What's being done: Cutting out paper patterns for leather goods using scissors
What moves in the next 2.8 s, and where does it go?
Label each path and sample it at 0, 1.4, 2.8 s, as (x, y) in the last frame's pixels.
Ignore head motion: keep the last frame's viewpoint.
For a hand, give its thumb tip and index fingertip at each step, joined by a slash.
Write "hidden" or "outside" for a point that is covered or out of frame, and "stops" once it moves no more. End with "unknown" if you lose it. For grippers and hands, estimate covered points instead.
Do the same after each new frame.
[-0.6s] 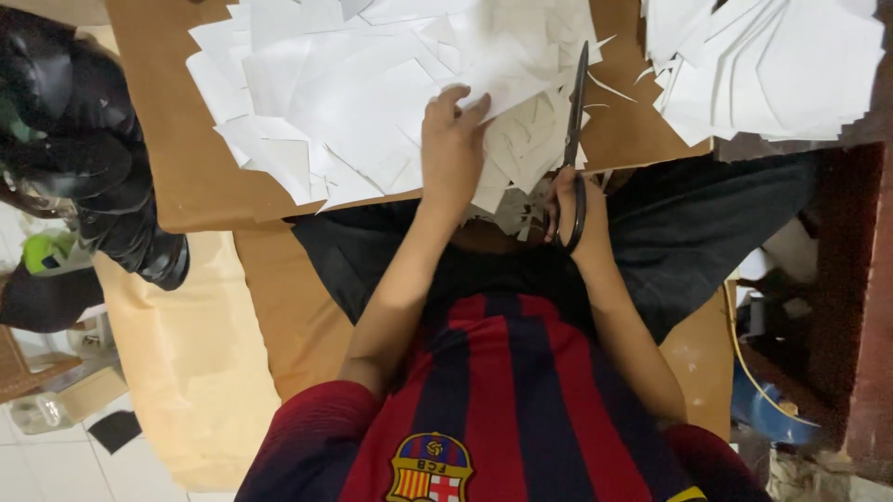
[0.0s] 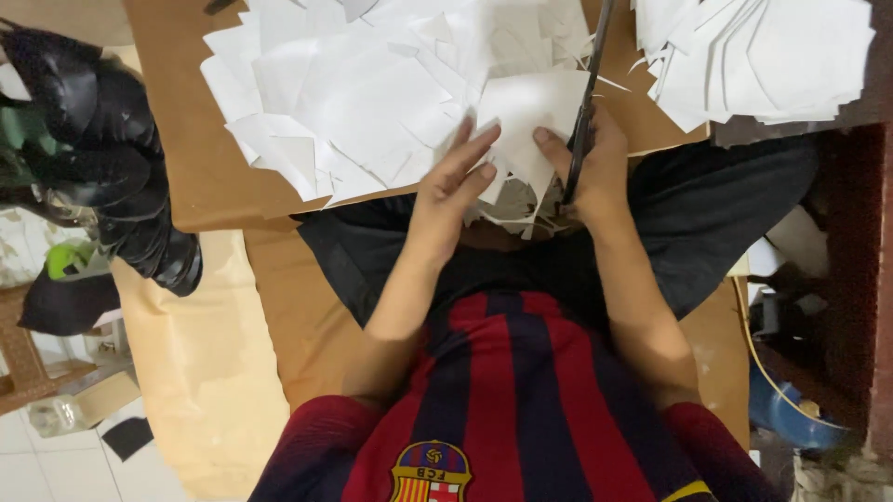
large black scissors: (582, 123) (544, 177) (554, 170)
white paper pattern piece: (527, 123) (509, 133) (509, 147)
left hand: (494, 166)/(495, 126) (508, 137)/(486, 108) (515, 160)/(505, 123)
right hand: (531, 132)/(553, 121) (551, 214)/(513, 198) (557, 201)/(533, 178)

